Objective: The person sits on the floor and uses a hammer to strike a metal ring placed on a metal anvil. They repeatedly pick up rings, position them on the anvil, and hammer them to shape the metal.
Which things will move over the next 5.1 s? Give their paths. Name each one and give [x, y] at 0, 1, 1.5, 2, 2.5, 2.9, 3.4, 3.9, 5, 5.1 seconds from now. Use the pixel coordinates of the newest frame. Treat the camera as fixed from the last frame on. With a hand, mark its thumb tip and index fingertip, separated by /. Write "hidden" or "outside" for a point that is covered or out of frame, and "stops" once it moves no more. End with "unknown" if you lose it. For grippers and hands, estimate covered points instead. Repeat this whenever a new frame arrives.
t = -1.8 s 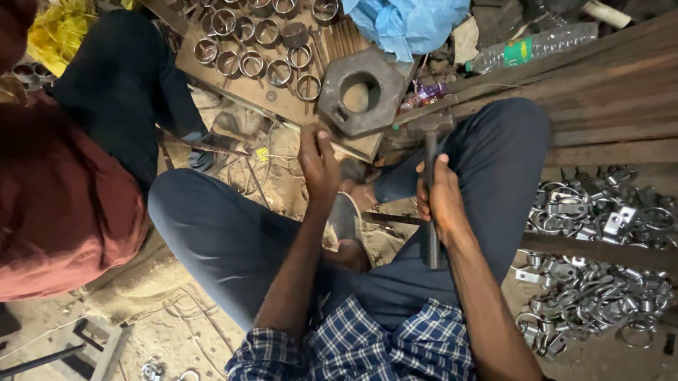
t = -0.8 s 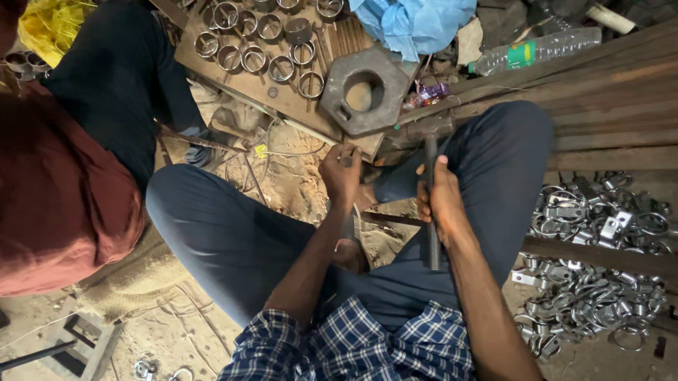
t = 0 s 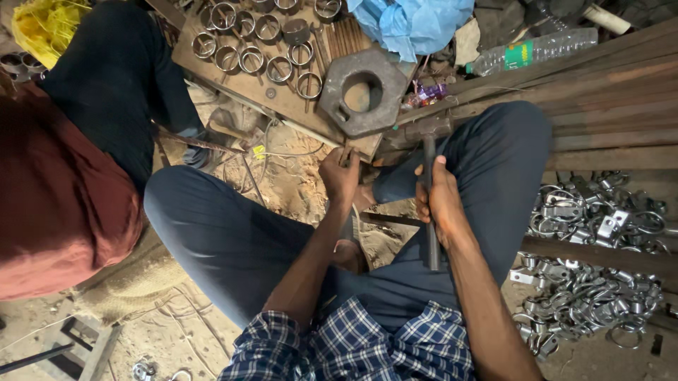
small metal ring piece: [346, 153] [350, 156] [356, 157] [358, 158] [354, 169] [360, 158] [357, 158] [356, 156] hidden hidden
left hand: [355, 150]/[352, 154] [352, 157]/[352, 153] [356, 159]/[359, 154] [360, 160]/[361, 159] [353, 169]/[354, 167] [358, 160]/[363, 157] [357, 160]/[357, 158] [357, 158]/[357, 153] [366, 179]/[361, 147] [366, 180]/[360, 147]

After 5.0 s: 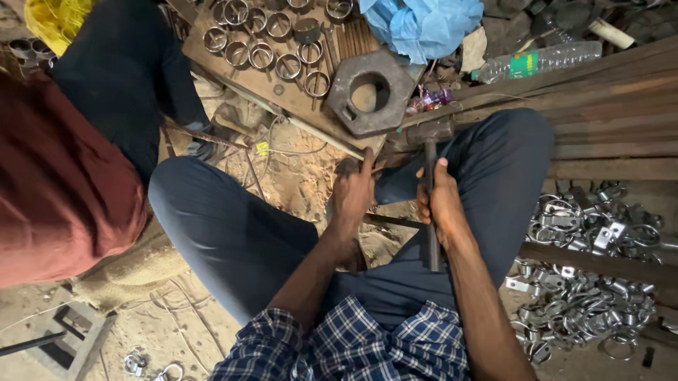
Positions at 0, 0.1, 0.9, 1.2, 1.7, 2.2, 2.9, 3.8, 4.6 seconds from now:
hammer with dark metal handle: [431, 187] [431, 187] [432, 188] [432, 188] [432, 187] [433, 187] [418, 166] [426, 158] [442, 177]
small metal ring piece: hidden hidden [351, 163] [353, 146] [355, 146] [361, 141] [378, 138] [376, 138] hidden
left hand: [370, 180]/[367, 147] [370, 181]/[366, 147] [357, 159]/[356, 159] [360, 151]/[362, 144] [358, 149]/[357, 141] [364, 146]/[364, 138] [368, 147]/[370, 143] [375, 145]/[376, 137] [355, 94]/[325, 85]
right hand: [446, 159]/[419, 177] [446, 159]/[419, 177] [446, 160]/[420, 179] [446, 159]/[419, 177] [447, 159]/[420, 177] [447, 159]/[420, 177] [410, 170]/[415, 176] [428, 150]/[415, 161] [450, 151]/[435, 163]

